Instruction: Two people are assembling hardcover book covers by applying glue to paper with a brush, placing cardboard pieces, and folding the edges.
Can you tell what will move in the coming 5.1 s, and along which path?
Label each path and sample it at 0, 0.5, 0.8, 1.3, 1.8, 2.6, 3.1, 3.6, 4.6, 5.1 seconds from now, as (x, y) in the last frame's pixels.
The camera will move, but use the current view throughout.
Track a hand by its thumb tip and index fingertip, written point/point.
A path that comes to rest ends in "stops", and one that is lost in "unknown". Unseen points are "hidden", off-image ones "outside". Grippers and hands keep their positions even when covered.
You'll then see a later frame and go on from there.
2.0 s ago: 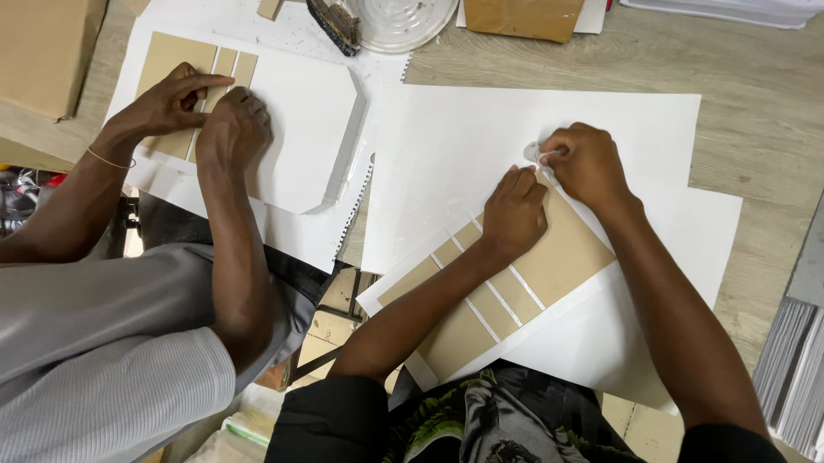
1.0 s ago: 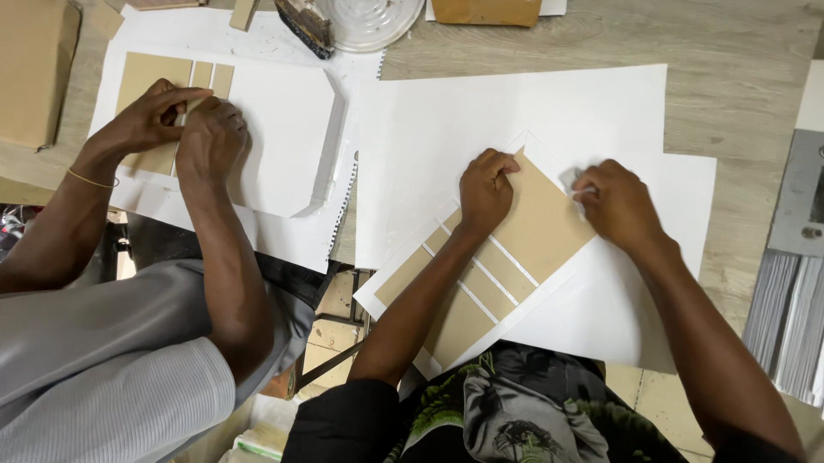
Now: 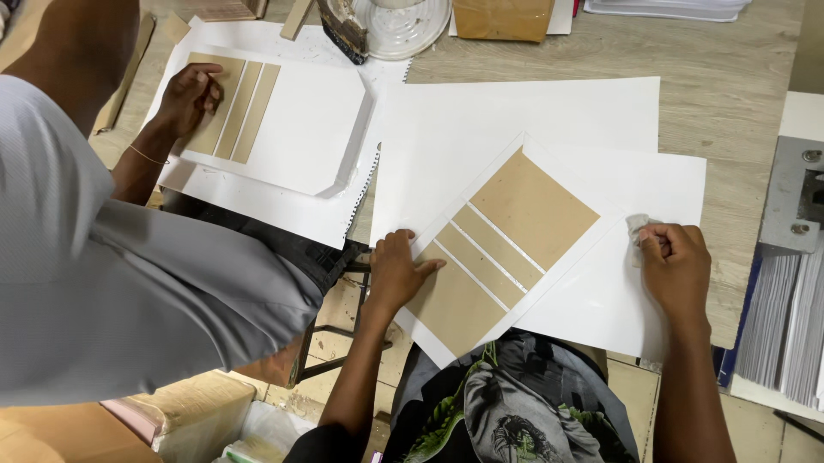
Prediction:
white paper book cover with cardboard panels: (489, 251) (525, 171) (533, 242) stops
crumpled grey rag: (637, 233) (631, 244) (611, 271) (555, 202) (542, 149) (596, 174) (634, 211) (635, 209) (551, 236) (538, 234)
left hand: (444, 263)/(414, 243) (447, 223)/(474, 214) (496, 270)/(500, 251) (491, 246)/(471, 218) (488, 243)/(468, 215) (485, 242)/(467, 214) (485, 245)/(465, 212) (484, 244)/(466, 212) (490, 245)/(469, 216) (495, 248)/(469, 215)
right hand: (648, 235)/(644, 231) (629, 259)/(629, 244) (605, 284)/(601, 267) (555, 210)/(546, 202) (542, 163)/(535, 156) (590, 189)/(593, 168) (632, 226)/(638, 198) (634, 224)/(639, 199) (558, 262)/(542, 236) (546, 259)/(531, 236)

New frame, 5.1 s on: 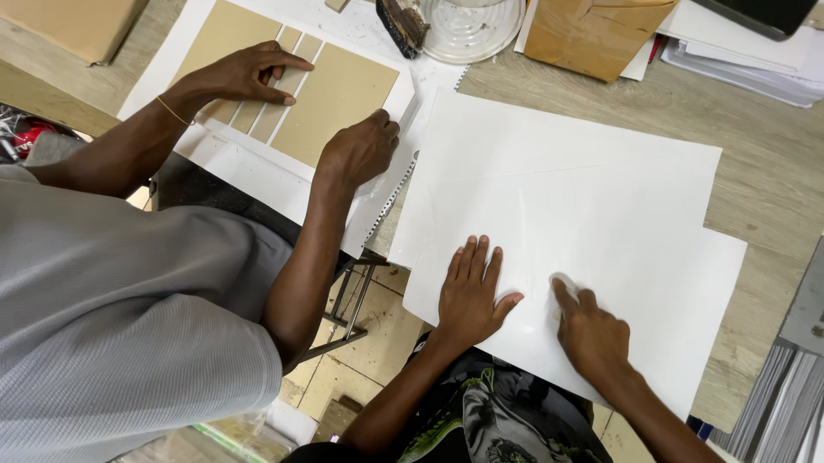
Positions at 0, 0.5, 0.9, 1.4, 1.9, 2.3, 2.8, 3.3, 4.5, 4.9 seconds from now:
white paper book cover with cardboard panels: (556, 286) (556, 286) (556, 286) (556, 286) (556, 286) (556, 286) (548, 247) (567, 216) outside outside
crumpled grey rag: (564, 284) (548, 174) (564, 315) (530, 270) (521, 190) (559, 367) (652, 294) (682, 301) (692, 296) (692, 296)
left hand: (523, 295)/(499, 251) (523, 298)/(498, 253) (515, 292)/(497, 249) (508, 285)/(497, 253) (508, 285)/(497, 253) (472, 272)/(469, 240) (422, 253)/(420, 235) (439, 255)/(444, 239) (484, 289)/(492, 255) (490, 285)/(500, 263)
right hand: (569, 313)/(556, 284) (556, 199)/(543, 177) (568, 340)/(555, 307) (534, 289)/(524, 261) (524, 210)/(518, 189) (568, 346)/(546, 319) (636, 305)/(667, 283) (681, 309)/(725, 293) outside outside

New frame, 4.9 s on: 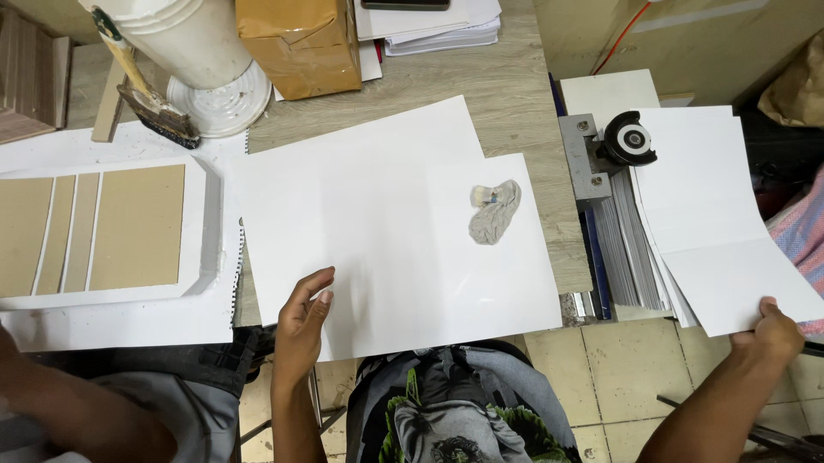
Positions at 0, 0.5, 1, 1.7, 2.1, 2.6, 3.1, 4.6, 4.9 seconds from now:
white paper book cover with cardboard panels: (724, 221) (711, 219) (717, 215) (720, 216) (720, 217) (714, 218) (662, 228) stops
white paper book cover with cardboard panels: (70, 234) (70, 234) (70, 234) (70, 234) (70, 234) (70, 234) (70, 234) (70, 234) (398, 219)
left hand: (327, 292)/(333, 270) (327, 301)/(334, 284) (334, 299)/(343, 283) (340, 298)/(350, 282) (393, 255)/(387, 210) (432, 200)/(469, 205) (15, 314)/(10, 308) (297, 293)/(291, 276) (372, 294)/(371, 270)
right hand: (762, 299)/(774, 299) (712, 331)/(733, 325) (733, 303)/(751, 299) (737, 300)/(746, 297) (772, 284)/(759, 278) (733, 285)/(733, 290) (645, 215)/(711, 208) (626, 256)/(617, 251) (534, 222)/(538, 214)

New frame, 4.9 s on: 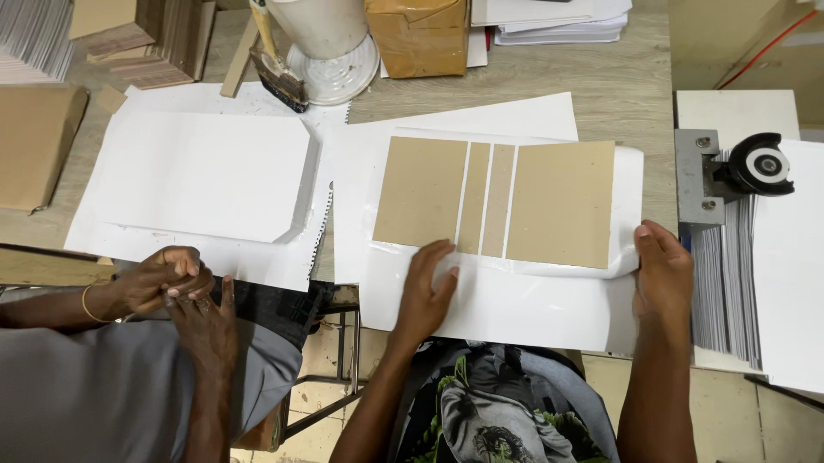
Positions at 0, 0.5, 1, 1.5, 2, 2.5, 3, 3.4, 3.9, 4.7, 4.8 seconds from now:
white paper book cover with cardboard panels: (489, 202) (478, 206) (466, 199) (455, 194) (466, 201) (475, 243) (472, 248) stops
crumpled grey rag: (624, 185) (624, 185) (624, 185) (624, 185) (624, 185) (624, 185) (624, 185) (624, 185) (632, 90) (548, 126) (570, 138)
left hand: (453, 270)/(454, 247) (475, 274)/(487, 284) (465, 267)/(470, 270) (430, 255)/(428, 249) (386, 207)/(380, 201) (372, 239)/(348, 208) (522, 215)/(531, 177) (522, 208)/(524, 192) (544, 218)/(554, 196) (542, 216)/(537, 195) (541, 216)/(528, 185)
right hand: (637, 230)/(641, 223) (608, 220)/(564, 211) (647, 148)/(595, 166) (562, 194)/(566, 179) (572, 200)/(573, 189) (580, 210)/(578, 203) (571, 221)/(575, 195) (572, 219)/(576, 207) (592, 186)/(596, 168) (549, 192)/(542, 195) (573, 198)/(567, 195)

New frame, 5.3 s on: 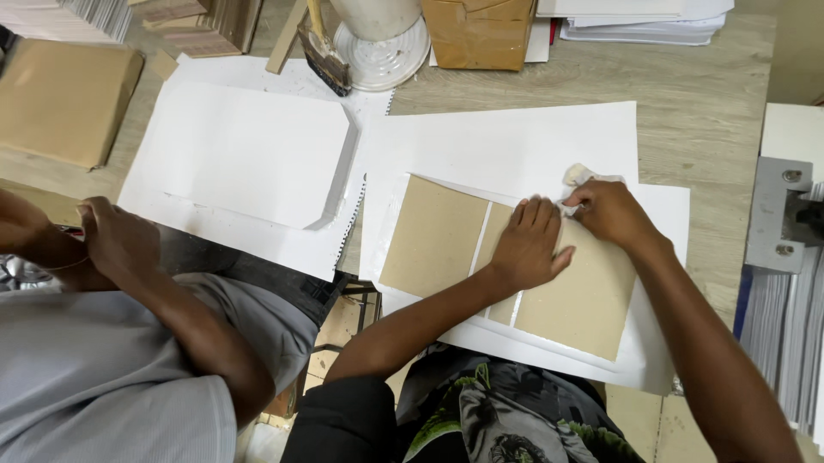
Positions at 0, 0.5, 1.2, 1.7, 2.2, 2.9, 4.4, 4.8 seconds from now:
white paper book cover with cardboard panels: (505, 265) (505, 265) (505, 265) (505, 265) (505, 265) (505, 265) (506, 269) (480, 215)
crumpled grey rag: (579, 183) (548, 178) (548, 183) (614, 203) (599, 199) (466, 172) (691, 207) (691, 207)
left hand: (570, 249)/(554, 210) (537, 235)/(528, 213) (521, 244)/(506, 212) (488, 226)/(469, 203) (462, 218)/(435, 188) (435, 222)/(438, 211) (443, 299)/(438, 287) (390, 223)/(382, 207)
right hand: (580, 212)/(570, 209) (549, 204)/(539, 206) (543, 206)/(535, 200) (603, 226)/(594, 219) (581, 233)/(578, 212) (463, 191)/(461, 192) (522, 193)/(528, 198) (557, 179)/(554, 176)

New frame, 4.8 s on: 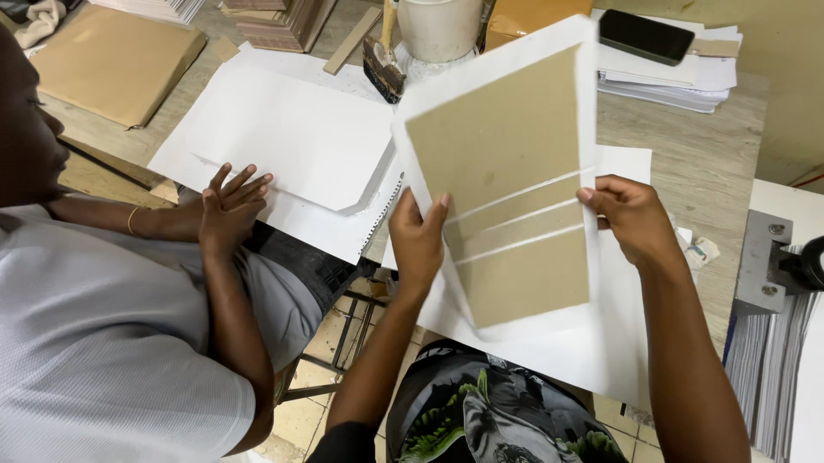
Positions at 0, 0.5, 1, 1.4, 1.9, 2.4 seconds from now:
white paper book cover with cardboard panels: (518, 212) (515, 281) (523, 301) (521, 296) (528, 277) (525, 275)
left hand: (442, 201)/(436, 188) (569, 240)/(580, 238) (540, 255)/(549, 243) (478, 222)/(477, 213) (453, 203)/(460, 191) (571, 256)/(577, 237)
right hand: (585, 194)/(581, 193) (519, 375)/(510, 368) (617, 293)/(635, 298) (624, 303)/(643, 293) (631, 276)/(651, 270) (631, 275)/(636, 264)

